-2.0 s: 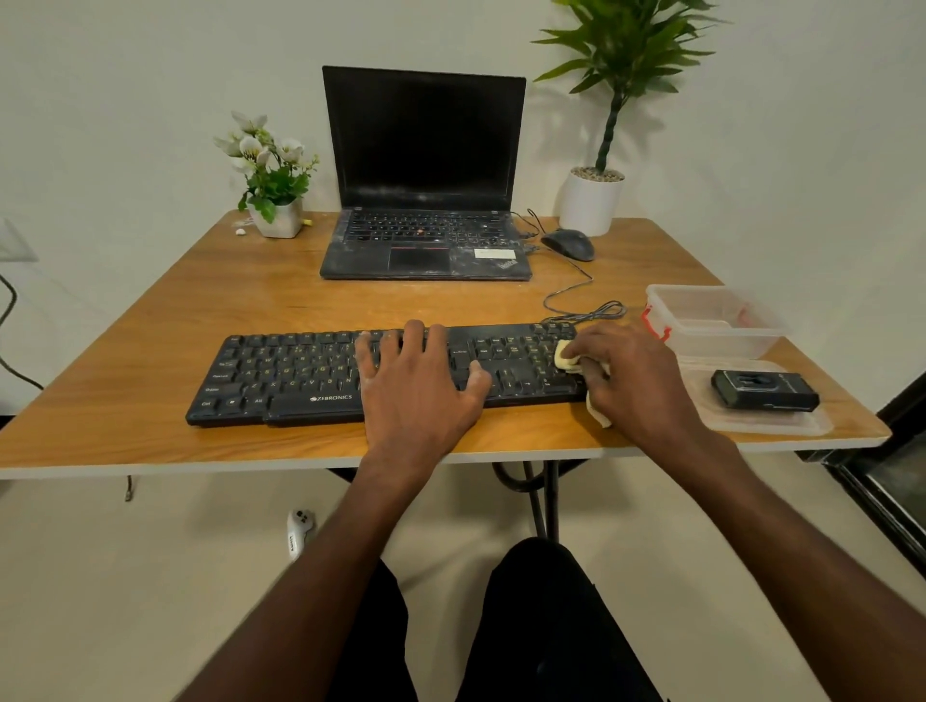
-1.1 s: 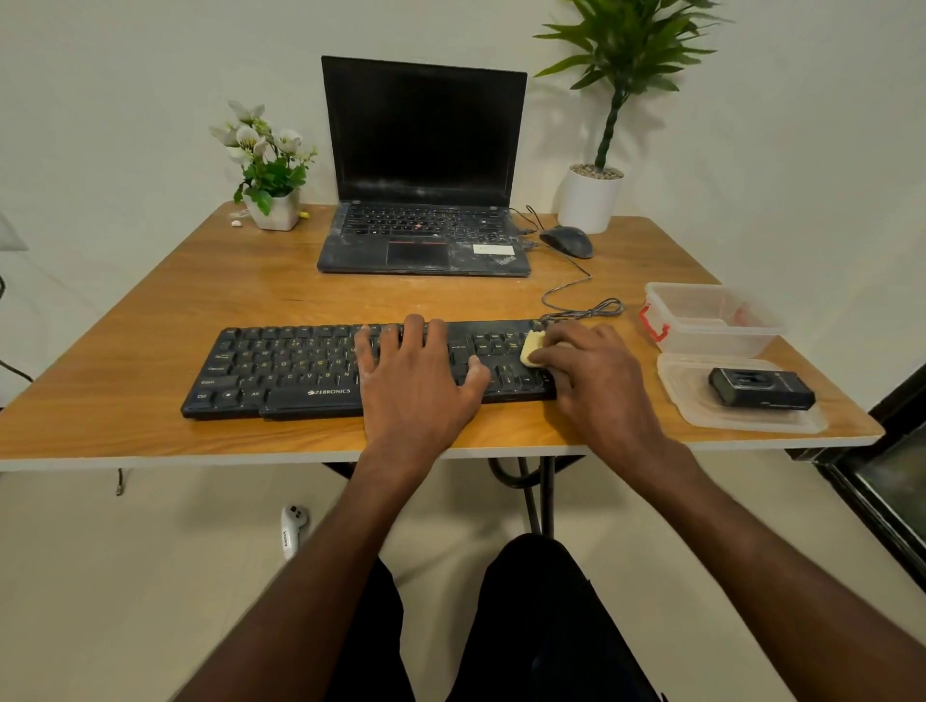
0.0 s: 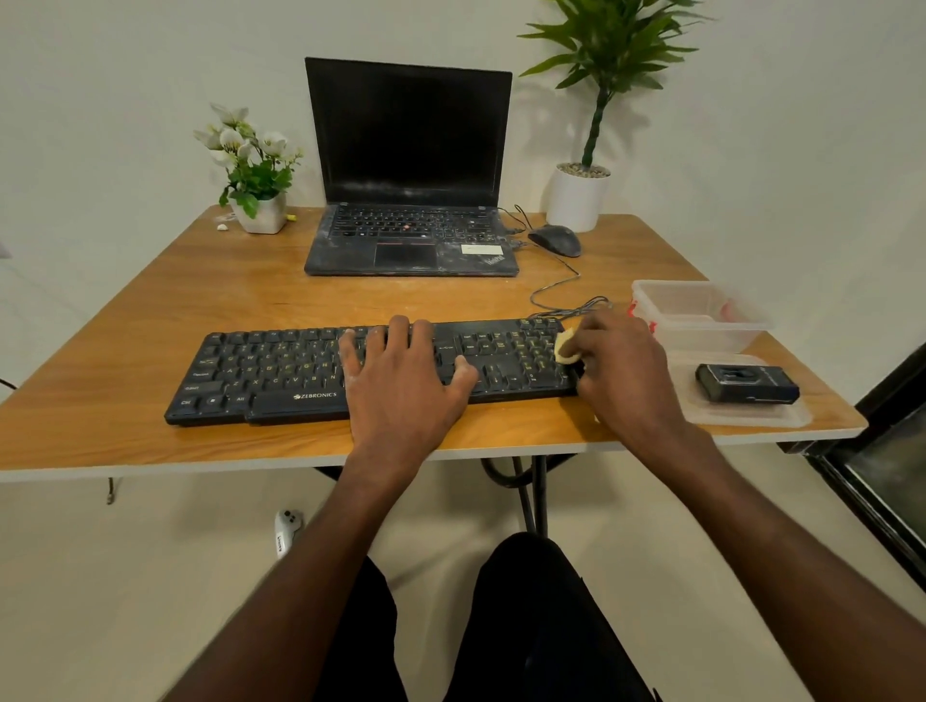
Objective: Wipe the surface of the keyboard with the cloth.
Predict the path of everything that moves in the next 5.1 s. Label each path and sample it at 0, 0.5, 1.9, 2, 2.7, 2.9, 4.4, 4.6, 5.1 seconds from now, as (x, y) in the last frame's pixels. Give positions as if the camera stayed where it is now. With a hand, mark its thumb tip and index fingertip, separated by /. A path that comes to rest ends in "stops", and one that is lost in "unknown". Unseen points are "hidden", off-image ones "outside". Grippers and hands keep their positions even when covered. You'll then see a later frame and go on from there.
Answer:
yellow cleaning cloth: (566, 347) (564, 359) (585, 387) (582, 391) (629, 420) (596, 387) (626, 310) (652, 294) (712, 281)
left hand: (461, 358)/(423, 343) (461, 356)/(423, 342) (460, 355)/(423, 341) (459, 356)/(424, 340) (457, 355)/(422, 340) (452, 349)/(418, 331) (593, 297)/(587, 299) (610, 286)/(600, 290) (685, 270)/(671, 260)
right hand: (587, 366)/(565, 352) (577, 369)/(560, 354) (582, 355)/(568, 331) (575, 367)/(562, 341) (598, 370)/(583, 370) (567, 341)/(552, 332) (669, 305)/(681, 282) (707, 281)/(726, 254) (794, 273)/(774, 238)

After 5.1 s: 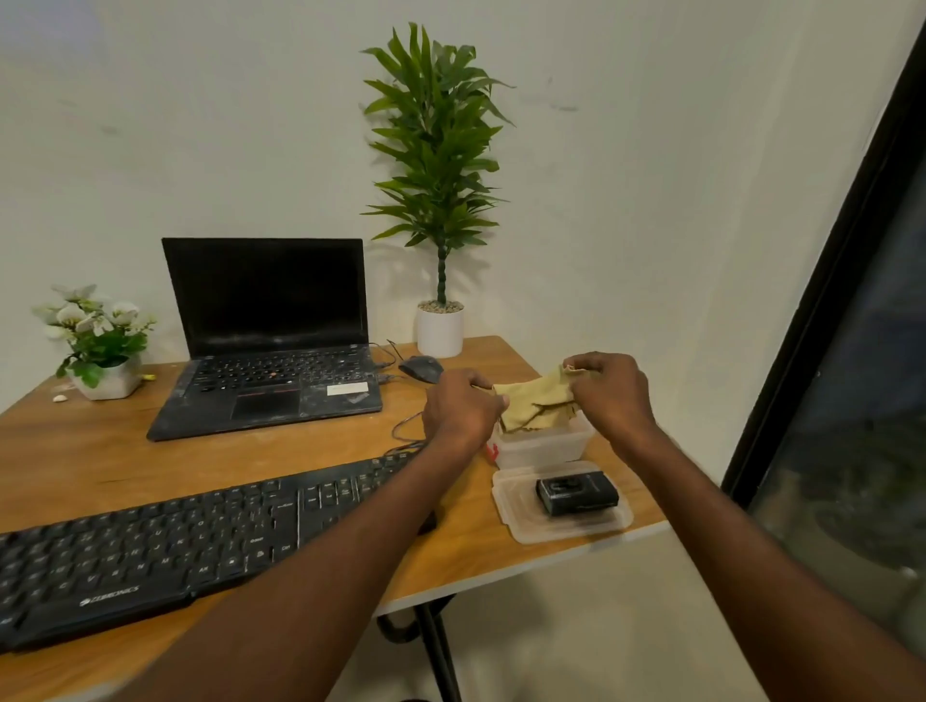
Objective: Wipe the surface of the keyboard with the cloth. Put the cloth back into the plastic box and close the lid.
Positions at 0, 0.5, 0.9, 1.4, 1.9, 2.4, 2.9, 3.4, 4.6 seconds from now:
yellow cleaning cloth: (535, 400) (534, 411) (557, 439) (564, 483) stops
black external keyboard: (210, 538) (210, 538) (210, 538) (210, 538) (208, 538) (221, 536) (223, 530) (258, 393) (272, 367)
left hand: (507, 396)/(494, 388) (514, 405)/(507, 395) (511, 429)/(514, 419) (430, 443)/(430, 437) (20, 571)/outside (6, 576)/outside (75, 580)/outside (161, 447)/(94, 374) (306, 444)/(295, 420)
right hand: (584, 390)/(565, 362) (570, 398)/(558, 379) (598, 405)/(585, 392) (510, 425)/(499, 413) (363, 491)/(381, 474) (368, 491)/(398, 475) (359, 494)/(390, 465) (367, 377)/(384, 354) (361, 430)/(351, 417)

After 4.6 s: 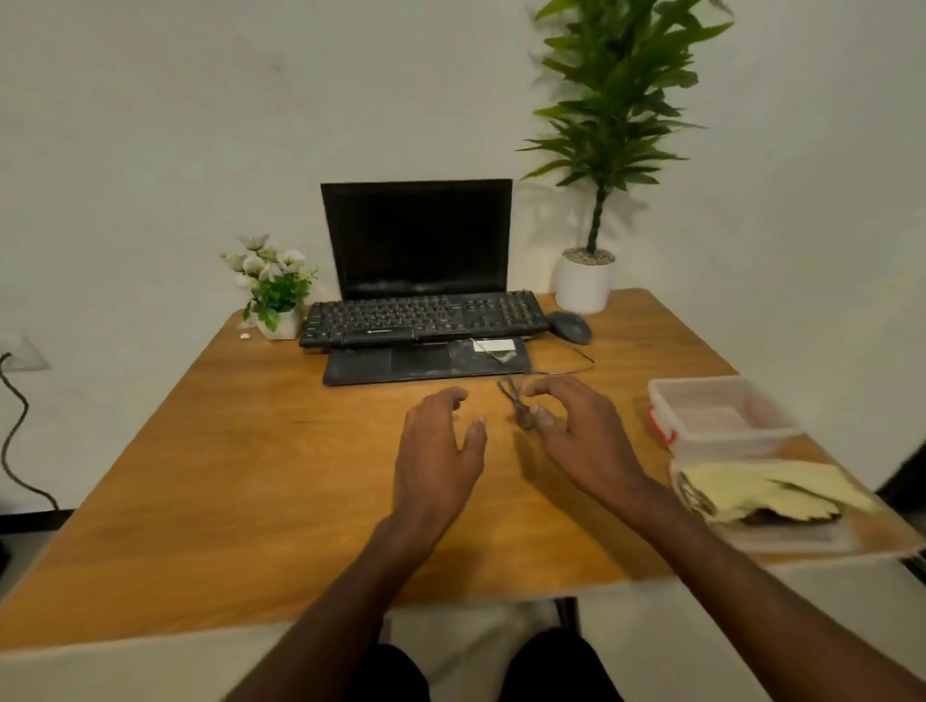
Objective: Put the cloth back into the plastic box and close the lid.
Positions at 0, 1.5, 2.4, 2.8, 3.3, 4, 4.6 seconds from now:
yellow cleaning cloth: (767, 488) (736, 504) (719, 423) (767, 460) stops
small black rectangular device: (781, 517) (781, 517) (781, 517) (781, 517) (786, 504) (726, 410) (731, 417)
left hand: (481, 417)/(467, 389) (714, 518)/(690, 463) (704, 460)/(689, 409) (695, 449)/(677, 418) (700, 473)/(667, 501) (699, 468)/(691, 420) (678, 446)/(659, 472)
right hand: (537, 408)/(526, 393) (744, 502)/(730, 472) (711, 411)/(702, 403) (803, 404)/(763, 390) (797, 530)/(784, 475) (748, 429)/(727, 399) (800, 431)/(796, 409)

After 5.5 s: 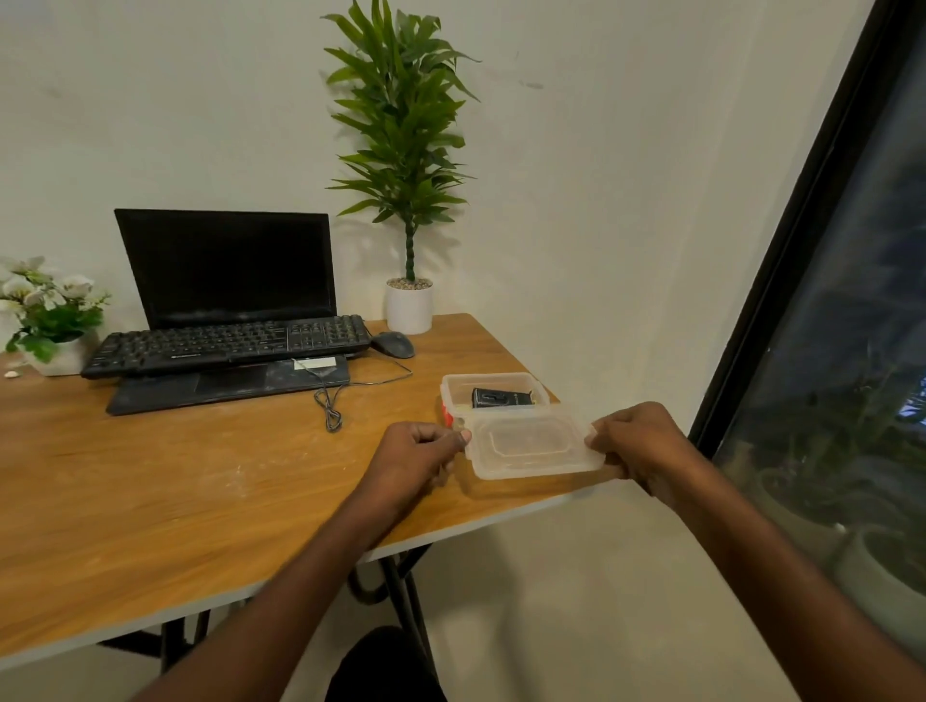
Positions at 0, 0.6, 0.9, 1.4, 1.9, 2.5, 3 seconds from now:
clear plastic lid: (531, 441) (491, 388) (495, 388) (493, 388) stops
left hand: (466, 432)/(460, 463) (429, 401)/(437, 379) (449, 400)/(447, 381) (461, 387)/(453, 410) (445, 385)/(444, 393) stops
right hand: (590, 443)/(592, 437) (557, 396)/(543, 374) (542, 391)/(546, 375) (537, 391)/(540, 375) (526, 390)/(549, 375) stops

